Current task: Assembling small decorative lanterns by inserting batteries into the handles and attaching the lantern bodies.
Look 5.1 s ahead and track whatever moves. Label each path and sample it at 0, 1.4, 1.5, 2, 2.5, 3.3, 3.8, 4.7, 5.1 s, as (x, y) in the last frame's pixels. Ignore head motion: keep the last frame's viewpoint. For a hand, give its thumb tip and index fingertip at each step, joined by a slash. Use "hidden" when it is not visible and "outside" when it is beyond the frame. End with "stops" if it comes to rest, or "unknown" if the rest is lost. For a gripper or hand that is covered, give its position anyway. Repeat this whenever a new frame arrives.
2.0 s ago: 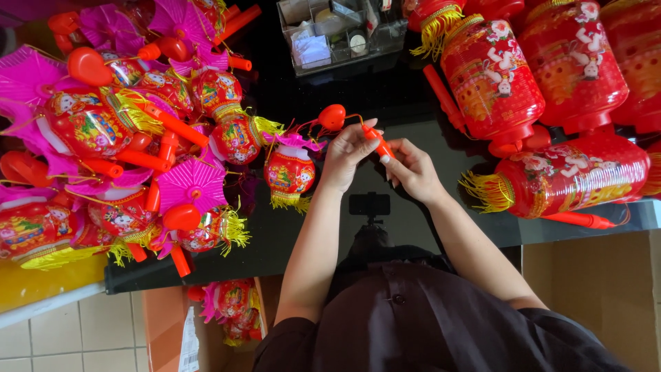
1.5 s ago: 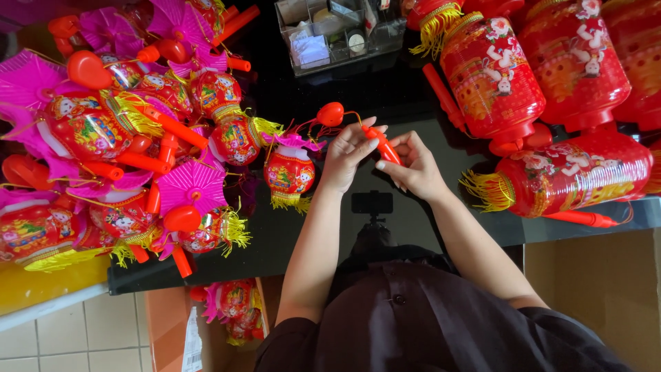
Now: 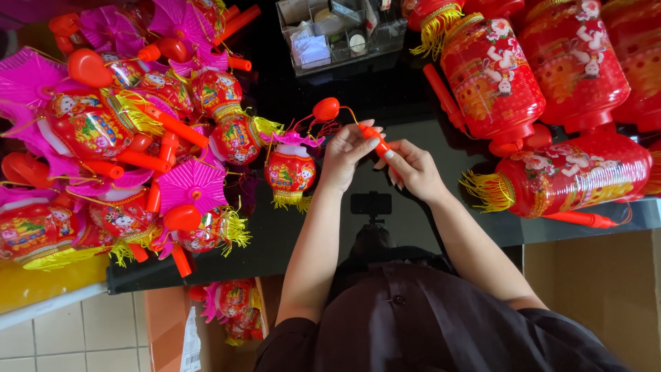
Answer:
red plastic lantern handle: (382, 148) (386, 150) (386, 149) (393, 161) (398, 164) (384, 150) (384, 148) (401, 167) (398, 167)
left hand: (379, 142)/(372, 119) (383, 145)/(375, 124) (382, 145)/(375, 122) (382, 148)/(377, 122) (386, 152)/(381, 128) (382, 142)/(375, 123) (383, 142)/(375, 120) (386, 155)/(383, 129) (383, 154)/(384, 128)
right hand: (387, 150)/(379, 155) (383, 160)/(383, 150) (384, 158)/(382, 150) (390, 147)/(380, 158) (393, 152)/(385, 156) (379, 163)/(386, 147) (386, 151)/(383, 145) (399, 153)/(387, 155) (391, 163)/(391, 153)

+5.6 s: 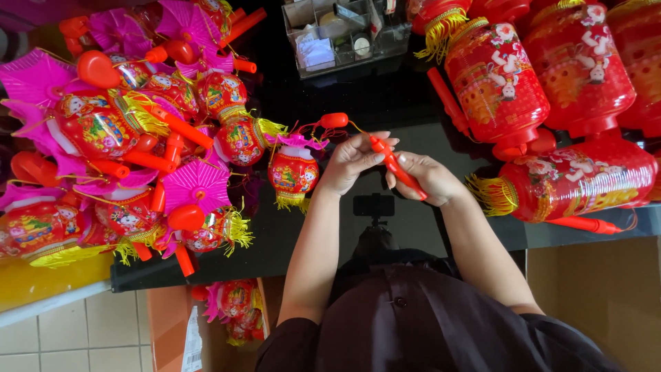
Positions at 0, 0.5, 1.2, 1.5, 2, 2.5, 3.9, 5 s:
small red lantern with pink canopy: (293, 173) (293, 173) (293, 173) (293, 173) (293, 173) (293, 173) (335, 159) (328, 158)
red plastic lantern handle: (400, 170) (400, 170) (398, 169) (397, 173) (399, 172) (384, 159) (412, 143) (404, 145)
left hand: (384, 157)/(386, 133) (382, 155)/(384, 130) (383, 154)/(383, 130) (383, 157)/(384, 133) (383, 157)/(385, 134) (385, 145)/(377, 131) (331, 160)/(319, 145) (316, 164)/(317, 144)
right hand: (400, 157)/(385, 168) (401, 152)/(391, 169) (398, 158)/(387, 163) (398, 158)/(387, 170) (402, 152)/(390, 183) (384, 161)/(381, 155) (415, 136)/(397, 144) (407, 141)/(389, 145)

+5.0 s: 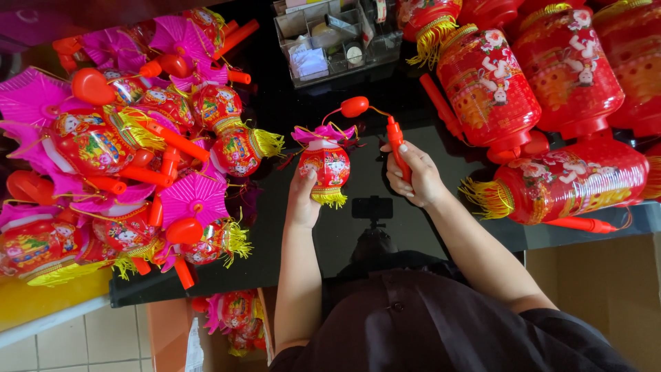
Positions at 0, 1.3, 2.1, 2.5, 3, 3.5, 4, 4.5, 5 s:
small red lantern with pink canopy: (324, 165) (340, 175) (340, 175) (339, 173) (348, 190) (351, 196) (348, 187) (330, 186) (304, 195)
red plastic lantern handle: (400, 151) (400, 153) (399, 153) (397, 159) (391, 173) (399, 193) (404, 170) stops
left hand: (313, 171)/(313, 152) (328, 184)/(337, 162) (328, 184)/(338, 163) (337, 187)/(336, 158) (351, 191)/(318, 175) (355, 204)/(342, 204) (357, 196)/(334, 170) (339, 192)/(300, 170) (394, 154)/(382, 137)
right hand: (402, 146)/(385, 150) (403, 146)/(387, 151) (403, 145)/(387, 151) (393, 161)/(382, 144) (395, 199)/(387, 185) (397, 192)/(389, 196) (403, 171)/(390, 173) (402, 161)/(389, 159) (409, 159)/(397, 170)

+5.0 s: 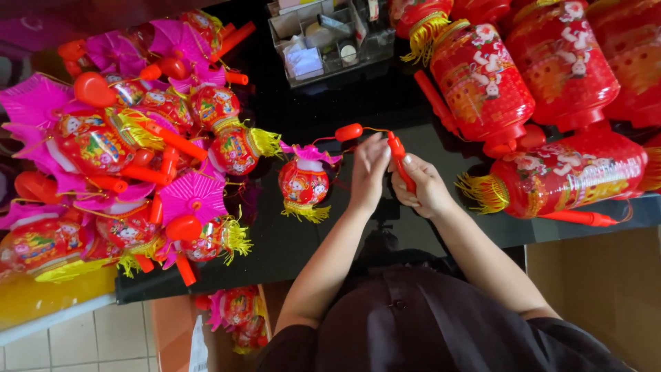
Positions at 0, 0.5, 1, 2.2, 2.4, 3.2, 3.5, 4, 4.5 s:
red plastic lantern handle: (402, 165) (403, 169) (402, 171) (385, 159) (384, 160) (390, 159) (395, 162) stops
left hand: (391, 150)/(380, 133) (398, 156)/(407, 143) (398, 157)/(406, 149) (367, 148)/(372, 137) (359, 147)/(365, 135) (362, 146)/(368, 135) (365, 147)/(372, 136) stops
right hand: (407, 156)/(395, 166) (407, 161)/(395, 174) (404, 164)/(395, 178) (399, 173)/(397, 177) (398, 173)/(399, 191) (398, 171)/(407, 167) (405, 170)/(412, 184) (407, 168)/(414, 178) (404, 171)/(409, 182)

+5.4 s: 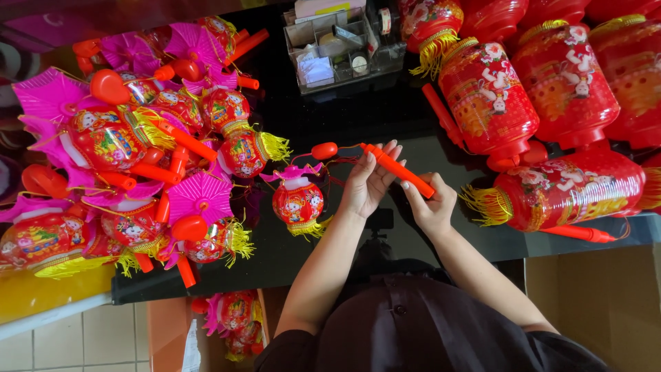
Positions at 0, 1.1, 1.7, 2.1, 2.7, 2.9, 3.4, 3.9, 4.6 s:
red plastic lantern handle: (401, 172) (400, 176) (372, 212) (392, 179) (449, 150) (397, 168) (397, 161) (403, 149) (387, 175)
blue and silver battery: hidden hidden (365, 170) (369, 174) (370, 175) (381, 169) (388, 164) (394, 144) (411, 148)
left hand: (372, 155)/(380, 146) (366, 151)/(377, 144) (357, 146)/(372, 142) (365, 147)/(382, 145) (366, 146)/(385, 145) (369, 148)/(386, 144) (365, 147)/(380, 142) stops
right hand: (405, 180)/(415, 187) (398, 185)/(411, 175) (378, 227)/(372, 218) (387, 184)/(398, 173) (440, 139)/(441, 143) (382, 183)/(392, 161) (384, 175)/(395, 154) (395, 156)/(401, 136) (392, 189)/(392, 184)

